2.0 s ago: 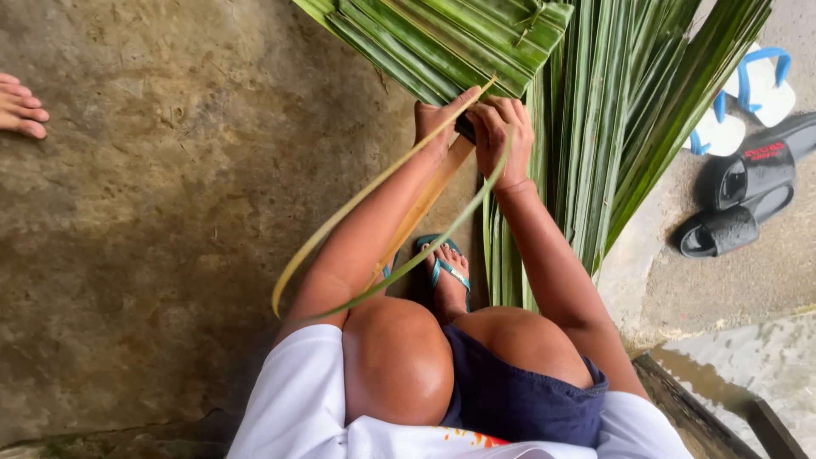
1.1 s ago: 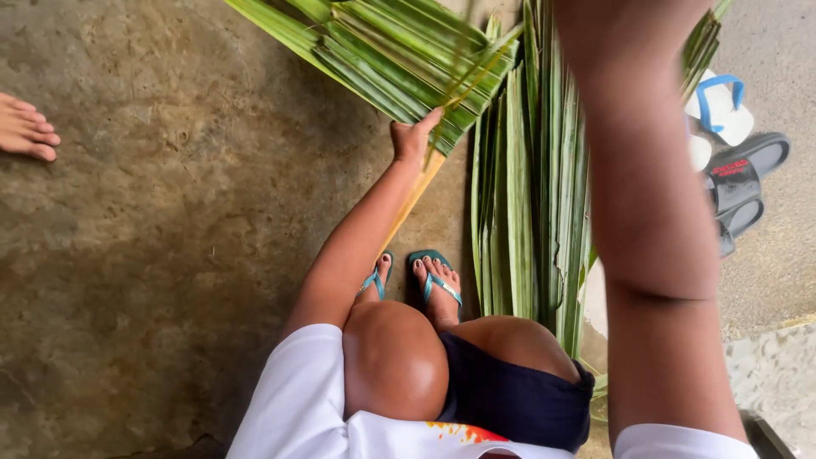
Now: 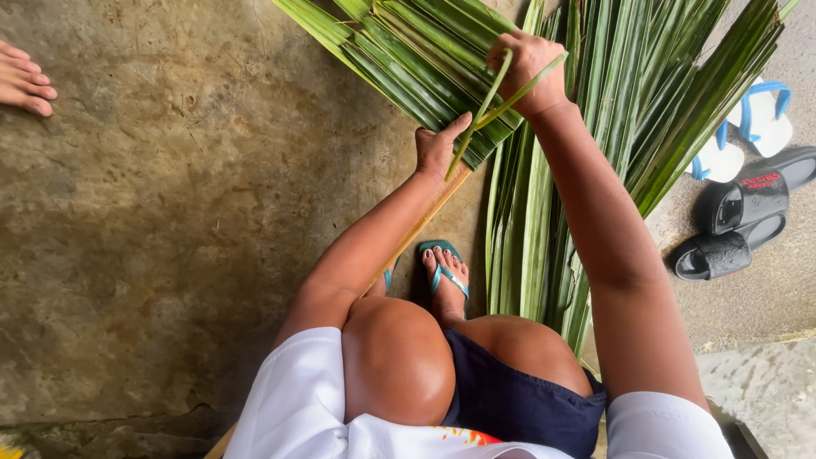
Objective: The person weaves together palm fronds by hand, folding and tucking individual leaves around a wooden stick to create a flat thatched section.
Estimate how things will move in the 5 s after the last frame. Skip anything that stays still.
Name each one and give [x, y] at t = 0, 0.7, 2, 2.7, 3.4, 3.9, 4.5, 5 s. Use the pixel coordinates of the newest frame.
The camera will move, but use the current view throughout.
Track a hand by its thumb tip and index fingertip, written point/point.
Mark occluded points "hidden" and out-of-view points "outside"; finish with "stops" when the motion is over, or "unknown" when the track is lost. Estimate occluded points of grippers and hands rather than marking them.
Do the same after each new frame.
palm thatch panel on wooden stick: [427, 70] [451, 62] [475, 68] [480, 76] [464, 76] [449, 65] [462, 52] [491, 40]
long thin yellow-green stitching strip: [525, 87] [531, 64] [561, 176] [475, 158] [464, 151] stops
left hand: [471, 115]/[442, 145] [480, 103]/[453, 126] [463, 130]/[471, 102] [487, 106]/[470, 128] [444, 125]/[436, 114] [416, 197]/[415, 186] [414, 193]/[411, 186] [388, 181]/[383, 165]
right hand: [515, 58]/[492, 66] [465, 139]/[459, 141] [431, 171]/[448, 180] [398, 249]/[424, 288] [437, 242]/[437, 164] [427, 179]/[431, 170] [499, 183]/[500, 170] [602, 163]/[633, 154]

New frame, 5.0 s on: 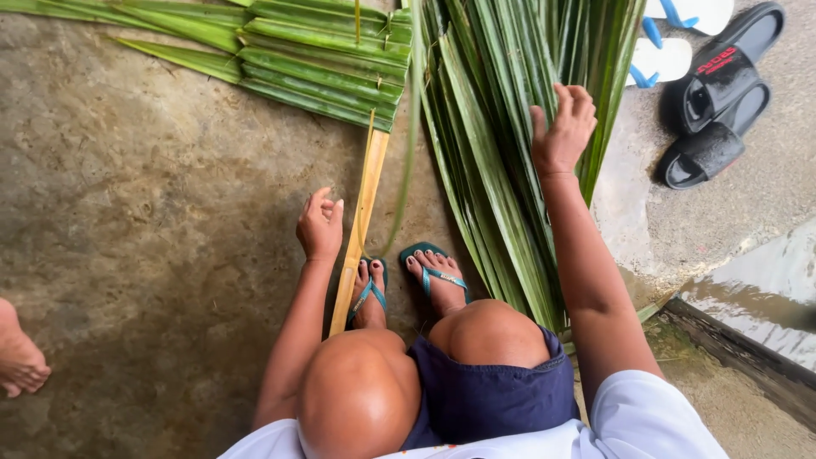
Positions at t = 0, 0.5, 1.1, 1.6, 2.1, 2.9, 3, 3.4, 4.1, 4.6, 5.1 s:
long green palm leaf: hidden [493, 143] [457, 207] [454, 206] [460, 201] [458, 194] [459, 196] [464, 193] [469, 199] [474, 217] [418, 213]
long green palm leaf: hidden hidden hidden [499, 162] [497, 162] [477, 186] [479, 188] [481, 186] [485, 193] [487, 210] [424, 201]
left hand: [339, 203]/[328, 190] [400, 213]/[403, 203] [442, 177]/[434, 184] [444, 184]/[438, 188] [444, 176]/[441, 177] [452, 170]/[445, 169] [451, 171]/[447, 168] [458, 172]/[445, 171] [463, 182]/[450, 174] [466, 195]/[440, 196] [380, 183]/[360, 188]
right hand: [530, 105]/[554, 85] [489, 132]/[494, 132] [466, 149]/[477, 163] [492, 137]/[503, 130] [499, 146]/[495, 130] [456, 168]/[470, 163] [458, 163]/[473, 160] [457, 161]/[474, 158] [456, 163]/[474, 161] [462, 196]/[475, 194] [432, 214]/[450, 215]

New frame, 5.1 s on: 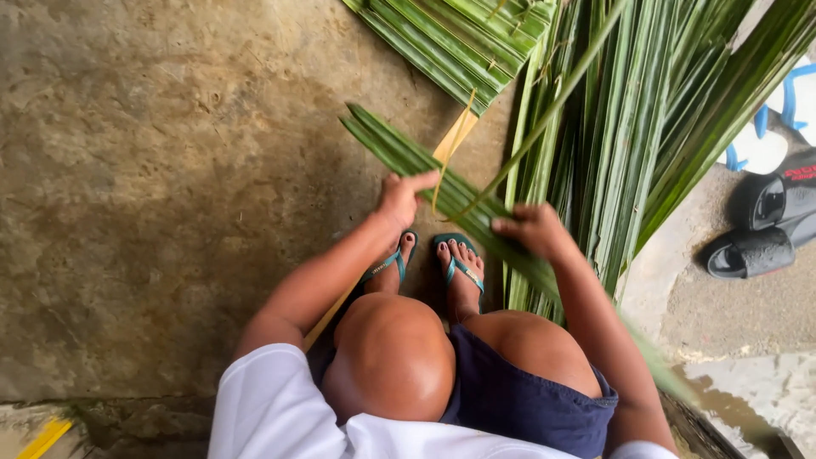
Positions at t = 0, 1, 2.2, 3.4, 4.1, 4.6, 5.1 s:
palm thatch panel on wooden stick: [465, 45] [465, 45] [465, 45] [465, 45] [465, 45] [479, 62] [476, 67]
long green palm leaf: [474, 219] [474, 152] [482, 163] [482, 161] [478, 162] [449, 144] [412, 108]
long green palm leaf: [485, 210] [480, 140] [489, 152] [489, 151] [488, 154] [458, 132] [425, 93]
left hand: [449, 176]/[422, 172] [433, 101]/[417, 107] [457, 121]/[442, 124] [455, 125]/[439, 127] [455, 129]/[438, 131] [461, 117]/[446, 121] [466, 116]/[438, 98]
right hand: [492, 227]/[507, 233] [479, 147]/[488, 148] [484, 152]/[495, 151] [496, 152]/[500, 142] [467, 148]/[485, 139] [463, 121]/[463, 129] [476, 124]/[478, 124]

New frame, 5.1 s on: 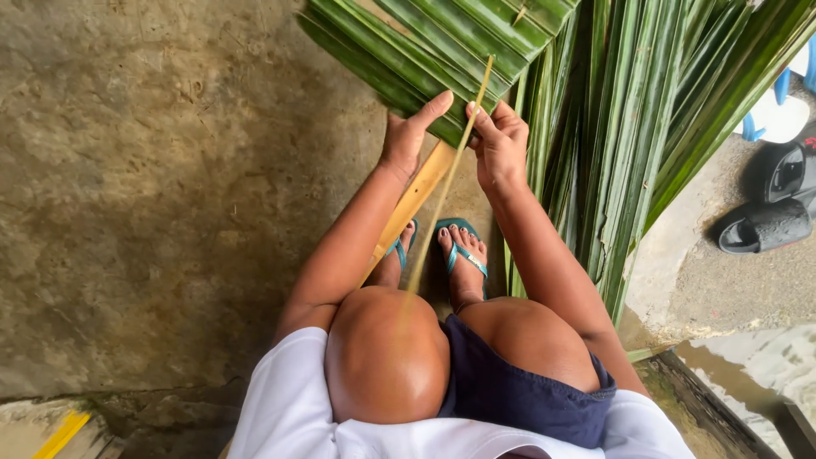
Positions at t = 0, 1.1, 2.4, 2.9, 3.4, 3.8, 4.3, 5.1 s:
palm thatch panel on wooden stick: [465, 45] [467, 61] [478, 69] [476, 65] [469, 63] [470, 67] [457, 76] [462, 67]
long green palm leaf: [402, 92] [405, 93] [398, 114] [391, 117] [382, 116] [384, 109] [382, 108] [401, 87]
long green palm leaf: [414, 74] [417, 78] [410, 100] [403, 103] [394, 103] [396, 96] [395, 94] [414, 73]
left hand: [459, 98]/[429, 79] [483, 108]/[464, 111] [463, 137]/[444, 127] [458, 141]/[440, 129] [454, 137]/[445, 134] [458, 141]/[444, 131] [459, 131]/[440, 120] [468, 100]/[467, 99]
right hand: [471, 106]/[473, 106] [488, 115]/[504, 118] [484, 139]/[484, 146] [491, 115]/[487, 122] [445, 157]/[453, 131] [418, 143]/[459, 114] [466, 173]/[489, 143] [470, 149]/[437, 174]

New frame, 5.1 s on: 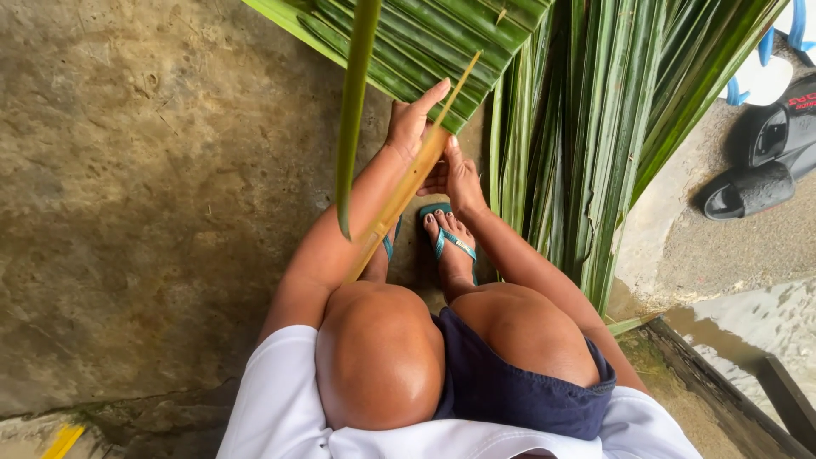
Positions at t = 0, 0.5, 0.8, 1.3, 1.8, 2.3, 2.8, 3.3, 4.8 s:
palm thatch panel on wooden stick: [440, 48] [445, 41] [455, 38] [442, 37] [450, 36] [448, 33] [447, 25] [457, 11] [448, 15]
long green palm leaf: [376, 74] [380, 64] [391, 55] [376, 59] [369, 57] [377, 55] [373, 50] [384, 31] [383, 31]
long green palm leaf: [389, 59] [393, 48] [404, 41] [390, 43] [410, 54] [392, 41] [389, 34] [400, 16] [399, 17]
left hand: [447, 85]/[447, 84] [458, 76]/[458, 75] [464, 64]/[446, 87] [452, 69]/[455, 82] [455, 67]/[456, 80] [458, 64]/[456, 84] [458, 59]/[456, 66] [473, 39]/[454, 81] [467, 42]/[443, 84]
right hand: [452, 137]/[420, 165] [437, 144]/[441, 130] [440, 143]/[436, 138] [504, 85]/[496, 93] [451, 114]/[494, 75] [464, 125]/[496, 91] [471, 120]/[463, 142] [484, 101]/[464, 121] [477, 98]/[467, 127]

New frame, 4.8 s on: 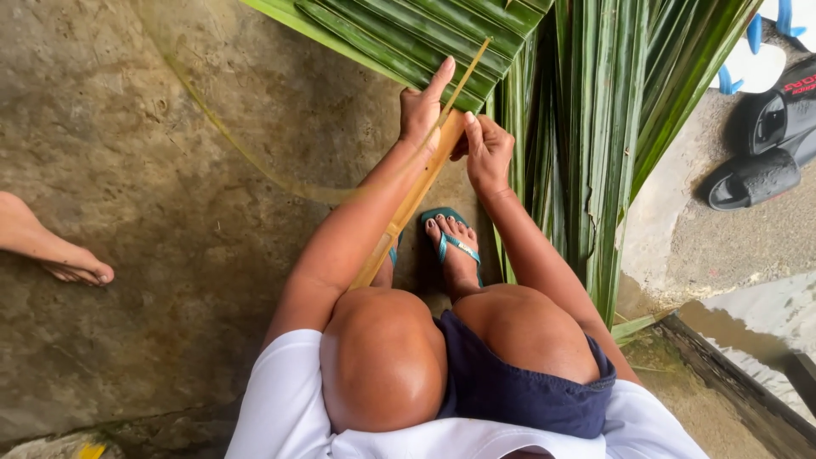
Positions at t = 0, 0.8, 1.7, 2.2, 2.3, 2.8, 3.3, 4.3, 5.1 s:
palm thatch panel on wooden stick: [433, 38] [434, 44] [432, 45] [436, 46] [433, 46] [428, 55] [419, 51] [443, 41] [446, 37]
long thin yellow-green stitching strip: [300, 189] [300, 189] [300, 189] [300, 189] [300, 189] [300, 189] [357, 204] [347, 323] [261, 314]
long green palm leaf: [372, 57] [371, 58] [369, 66] [374, 67] [370, 66] [370, 74] [363, 76] [380, 74] [381, 70]
long green palm leaf: [386, 43] [387, 46] [384, 52] [387, 53] [383, 53] [382, 61] [376, 61] [392, 61] [393, 56]
left hand: [454, 62]/[433, 103] [455, 65]/[437, 107] [453, 70]/[450, 95] [464, 74]/[461, 77] [463, 73]/[454, 94] [455, 80]/[451, 90] [453, 85]/[448, 89] [455, 74]/[421, 104] [467, 78]/[458, 77]
right hand: [466, 114]/[460, 142] [506, 72]/[500, 80] [473, 76]/[482, 79] [465, 65]/[481, 73] [466, 63]/[497, 69] [555, 24]/[563, 50] outside/[551, 20] [462, 73]/[465, 76] [469, 67]/[469, 82]

